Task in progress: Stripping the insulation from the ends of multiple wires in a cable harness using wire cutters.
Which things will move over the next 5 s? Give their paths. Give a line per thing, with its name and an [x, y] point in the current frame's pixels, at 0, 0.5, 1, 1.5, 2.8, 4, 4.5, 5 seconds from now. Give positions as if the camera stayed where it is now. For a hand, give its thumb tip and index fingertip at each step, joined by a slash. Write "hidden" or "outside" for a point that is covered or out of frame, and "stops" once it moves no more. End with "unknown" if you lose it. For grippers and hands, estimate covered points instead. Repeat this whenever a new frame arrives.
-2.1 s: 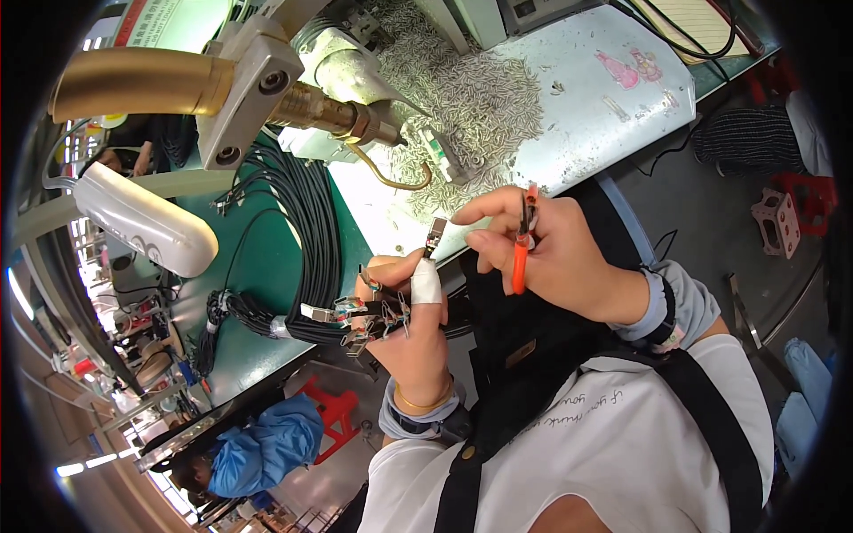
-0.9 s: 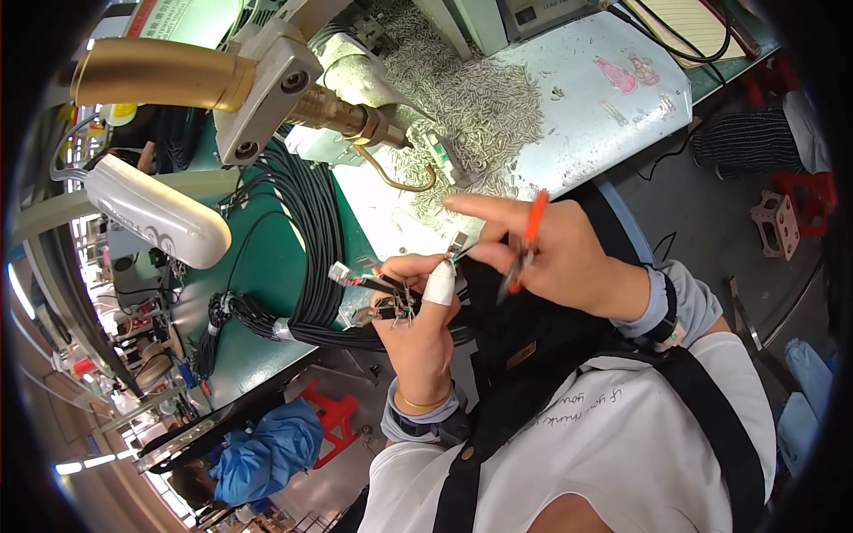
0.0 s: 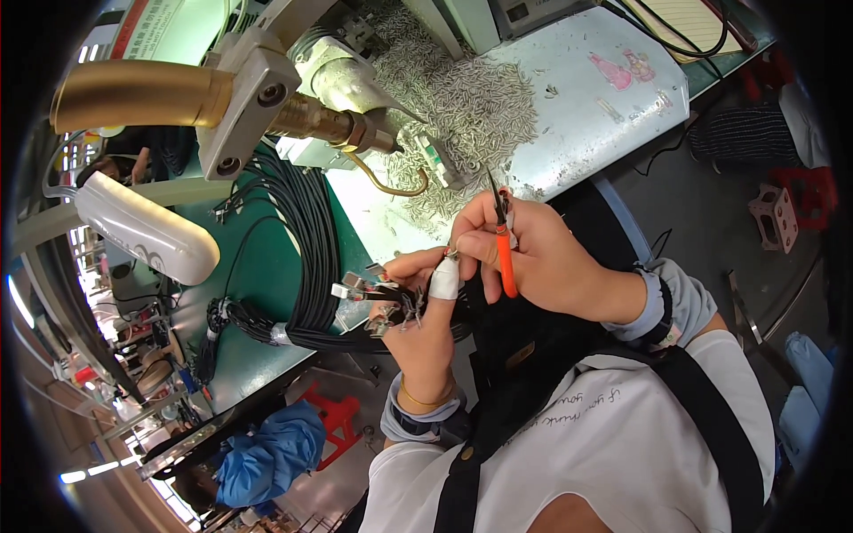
orange-handled scissors: [503, 232] [484, 273] [511, 168] [450, 132] [509, 221] [512, 227] [498, 270] [525, 246]
left hand: [443, 262]/[428, 257] [438, 274]/[418, 264] [415, 185]/[410, 174] [408, 185]/[408, 170] [457, 273]/[450, 261] [458, 265]/[441, 255] [450, 275]/[435, 264] [420, 216]/[422, 204]
right hand: [466, 248]/[464, 253] [466, 299]/[502, 279] [465, 175]/[482, 198] [450, 155]/[461, 157] [472, 244]/[475, 237] [468, 238]/[470, 248] [480, 300]/[520, 271] [493, 253]/[512, 260]

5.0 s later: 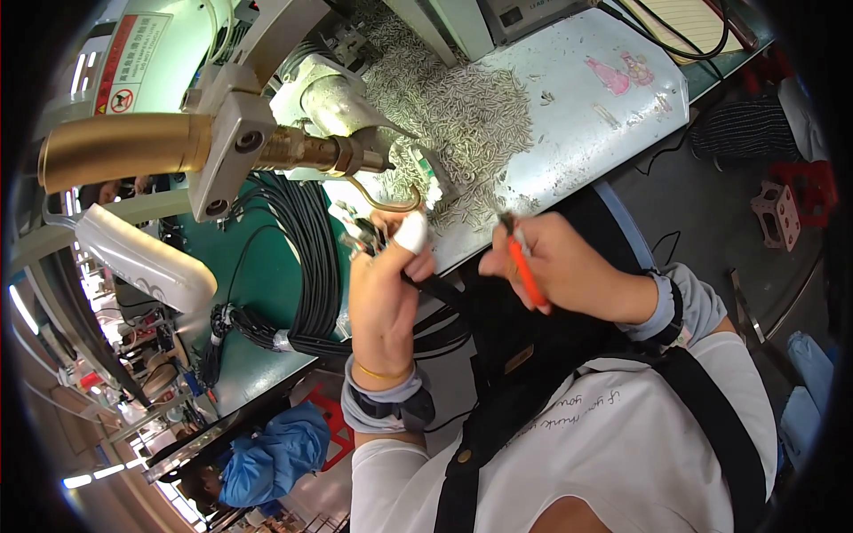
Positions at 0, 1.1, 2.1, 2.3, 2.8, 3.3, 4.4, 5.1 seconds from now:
orange-handled scissors: [520, 256] [443, 145] [512, 242] [486, 229] [501, 294] [488, 278] [497, 287] [506, 224]
left hand: [415, 228]/[417, 216] [398, 195]/[398, 182] [453, 276]/[442, 267] [449, 272]/[446, 269] [440, 285]/[431, 270] [453, 282]/[437, 279] [439, 291]/[429, 282] [413, 209]/[408, 201]
right hand: [488, 263]/[508, 269] [443, 171]/[442, 171] [468, 251]/[481, 261] [461, 267]/[484, 290] [475, 268]/[467, 260] [494, 253]/[473, 244] [480, 313]/[517, 293] [475, 234]/[497, 246]

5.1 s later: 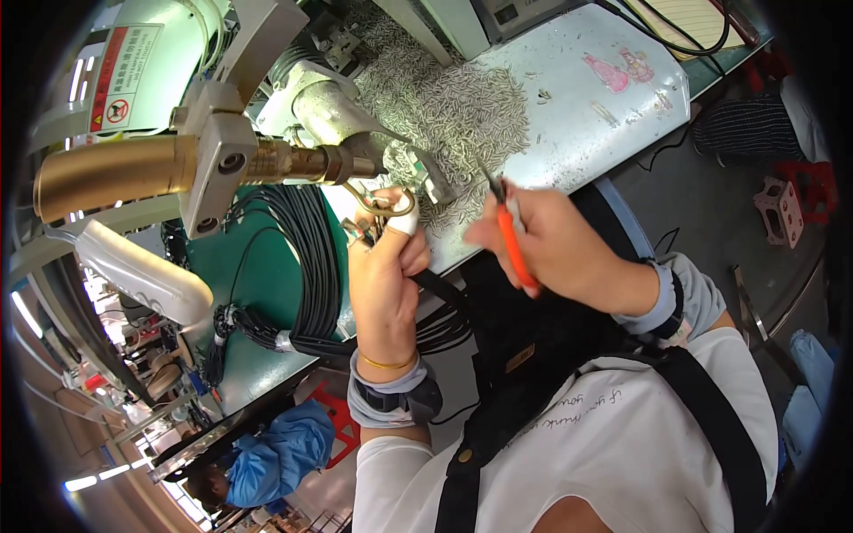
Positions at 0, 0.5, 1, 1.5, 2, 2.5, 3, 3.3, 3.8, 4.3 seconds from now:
orange-handled scissors: [507, 224] [440, 140] [442, 140] [458, 264] [529, 245] [526, 304] [526, 289] [522, 262] [515, 240] [490, 282]
left hand: [412, 208]/[408, 200] [399, 189]/[399, 185] [400, 196]/[402, 186] [454, 270]/[462, 250] [488, 284]/[503, 273] [459, 296]/[460, 275] [465, 288]/[457, 272] [465, 280]/[451, 269] [459, 282]/[440, 270] [441, 285]/[426, 274]
right hand: [475, 234]/[498, 246] [441, 163]/[452, 163] [440, 163]/[451, 163] [457, 232]/[455, 207] [527, 224]/[525, 204] [499, 278]/[482, 269] [494, 267]/[484, 258] [486, 265]/[483, 252] [476, 263]/[473, 254] [479, 307]/[512, 287]

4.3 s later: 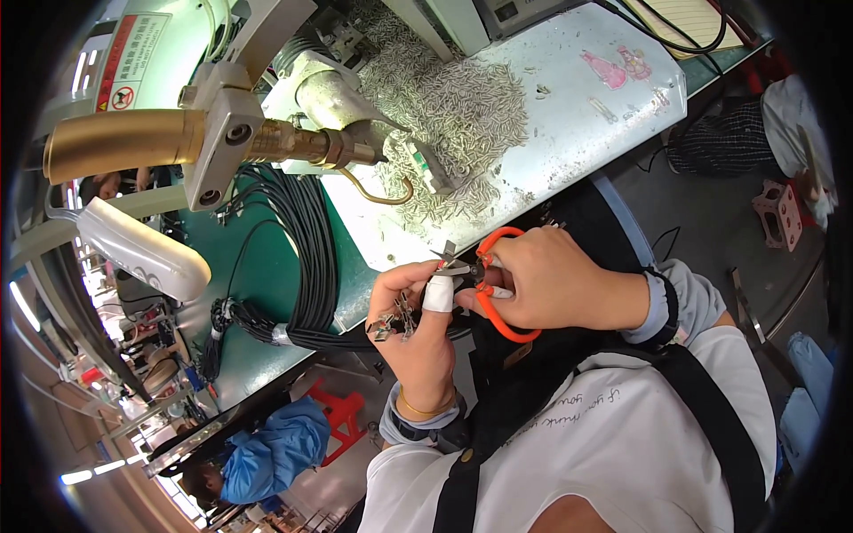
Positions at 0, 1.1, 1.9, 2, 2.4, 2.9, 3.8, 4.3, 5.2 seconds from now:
orange-handled scissors: [485, 276] [436, 149] [455, 275] [471, 237] [505, 290] [501, 253] [488, 268] [439, 138] [460, 161]
left hand: [436, 278]/[422, 267] [399, 194]/[398, 183] [450, 266]/[451, 241] [459, 270]/[460, 242] [452, 278]/[446, 253] [450, 270]/[443, 257] [425, 258]/[416, 245] [400, 187]/[401, 175] [400, 212]/[405, 202]
right hand: [474, 301]/[507, 282] [436, 165]/[453, 167] [467, 254]/[461, 241] [477, 248]/[465, 232] [485, 256]/[460, 247] [467, 248]/[467, 242] [473, 285]/[509, 278] [441, 164]/[449, 166] [451, 186]/[458, 175]

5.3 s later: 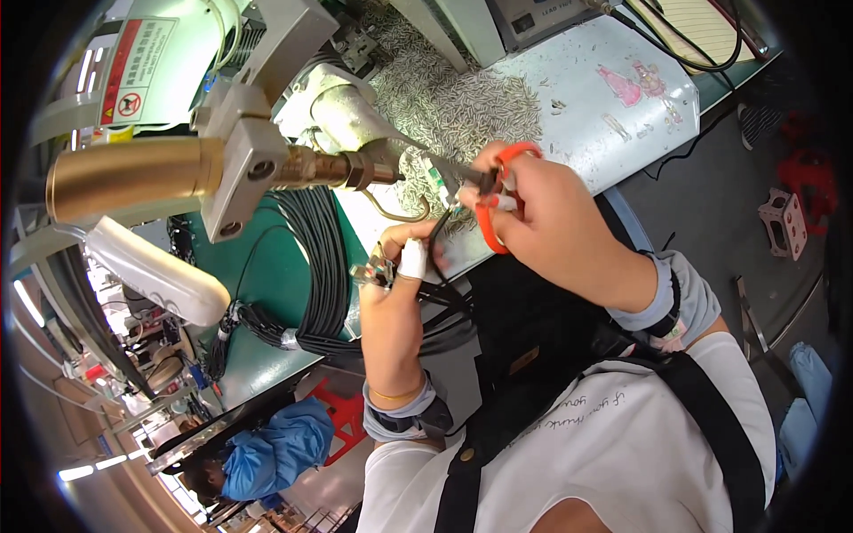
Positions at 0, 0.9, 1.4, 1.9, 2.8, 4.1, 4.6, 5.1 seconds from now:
orange-handled scissors: [493, 189] [527, 306] [519, 266] [509, 283] [451, 153] [500, 249] [520, 274] [515, 262]
left hand: [426, 245]/[432, 234] [449, 289]/[437, 276] [468, 292]/[449, 274] [449, 291]/[436, 282] [410, 196]/[410, 193] [476, 289]/[477, 280] [465, 289]/[454, 278] [468, 281]/[455, 270]
right hand: [479, 212]/[484, 193] [485, 277]/[478, 269] [486, 269]/[483, 257] [490, 299]/[519, 279] [454, 176]/[464, 177] [488, 276]/[483, 259] [489, 277]/[487, 264] [484, 266]/[492, 262]

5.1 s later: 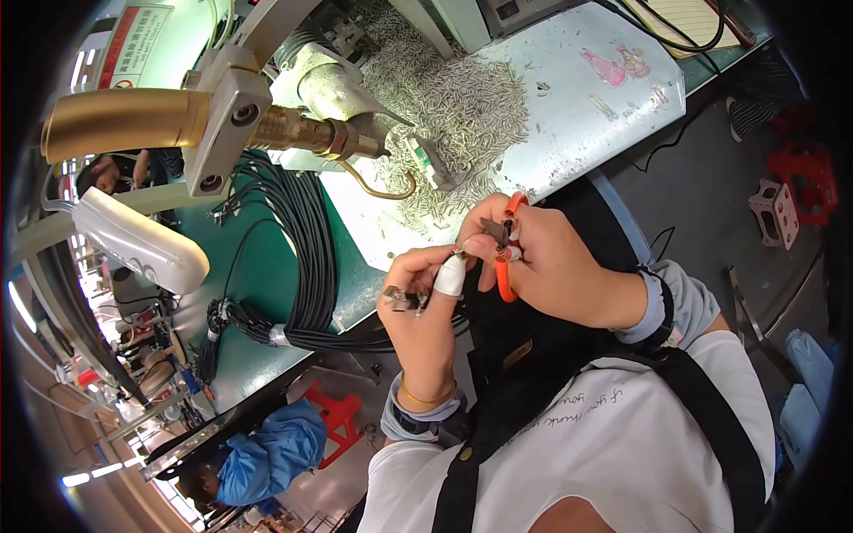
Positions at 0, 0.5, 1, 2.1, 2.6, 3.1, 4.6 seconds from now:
orange-handled scissors: [505, 244] [488, 267] [479, 159] [470, 149] [472, 275] [521, 287] [508, 279]
left hand: [458, 265]/[444, 254] [446, 265]/[435, 258] [402, 188]/[396, 180] [411, 215]/[413, 202] [465, 265]/[467, 241] [455, 282]/[450, 257] [462, 278]/[447, 251]
right hand: [473, 248]/[481, 245] [475, 291]/[512, 266] [460, 187]/[476, 196] [456, 176]/[459, 177] [501, 256]/[474, 237] [498, 251]/[492, 232] [489, 253]/[484, 239]

